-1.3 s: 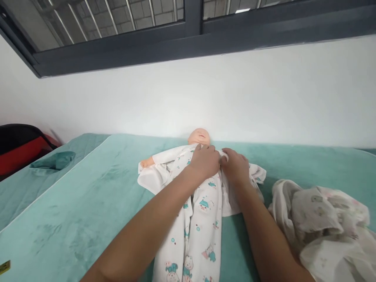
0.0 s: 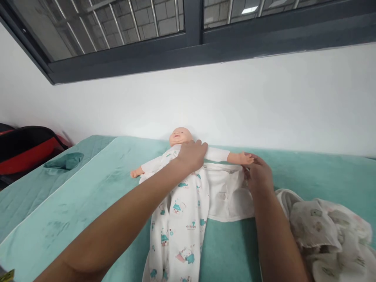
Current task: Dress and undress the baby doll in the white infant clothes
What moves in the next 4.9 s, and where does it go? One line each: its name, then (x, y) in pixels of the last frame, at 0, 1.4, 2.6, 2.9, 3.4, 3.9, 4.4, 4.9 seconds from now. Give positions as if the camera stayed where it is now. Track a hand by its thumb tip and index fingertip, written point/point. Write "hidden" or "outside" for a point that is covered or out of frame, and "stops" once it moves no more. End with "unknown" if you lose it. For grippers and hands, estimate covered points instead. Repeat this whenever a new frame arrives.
baby doll: (179, 172) (194, 167) stops
white baby pants with teal print: (177, 223) (183, 219) (180, 241) (180, 244) (175, 254) (169, 262) (170, 266) outside
white baby top: (228, 192) (227, 201) stops
left hand: (199, 158)/(203, 152) (173, 169)/(161, 178) (157, 211)/(161, 198) (158, 212)/(161, 205) (154, 235)/(157, 211) (144, 252)/(150, 231) outside/(156, 244) outside/(150, 273)
right hand: (246, 164)/(244, 157) (195, 174)/(208, 181) (194, 210)/(203, 204) (192, 221)/(203, 225) (185, 251)/(198, 242) (183, 265)/(194, 250) outside/(184, 258) outside

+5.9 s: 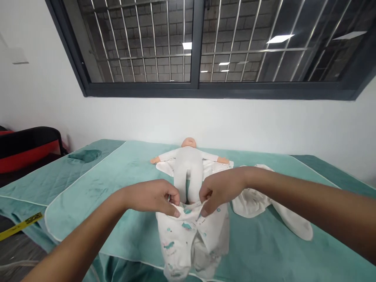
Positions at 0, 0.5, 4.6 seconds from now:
white baby pants with teal print: (191, 235) (175, 211) (167, 197)
white baby top: (214, 167) hidden (207, 179)
left hand: (180, 214)/(177, 214) (156, 163)/(153, 161) (102, 193)/(100, 193)
right hand: (206, 219)/(216, 202) (172, 166)/(172, 169) (192, 177)/(199, 182)

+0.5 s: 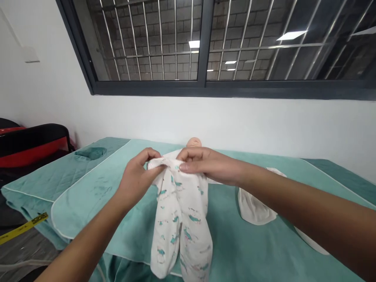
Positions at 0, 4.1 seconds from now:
white baby pants with teal print: (181, 215) (171, 198)
left hand: (162, 163)/(159, 162) (106, 191)/(105, 191)
right hand: (180, 169)/(180, 171) (198, 179)/(204, 184)

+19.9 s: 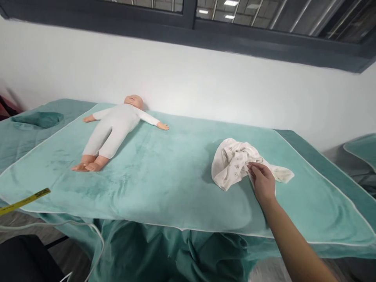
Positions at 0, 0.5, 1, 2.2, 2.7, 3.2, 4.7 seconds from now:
crumpled cream patterned baby garment: (241, 158) (238, 159) (232, 161) (185, 162) (272, 155) (301, 189) (292, 187)
plain white footed baby pants: (270, 172) (270, 172) (270, 172) (270, 172) (270, 172) (270, 172) (207, 172)
right hand: (251, 167)/(252, 165) (250, 167)/(250, 166) (227, 164)/(234, 166) (198, 179)/(207, 155) (276, 161)/(287, 155) (265, 177)/(257, 165) (211, 168)/(205, 159)

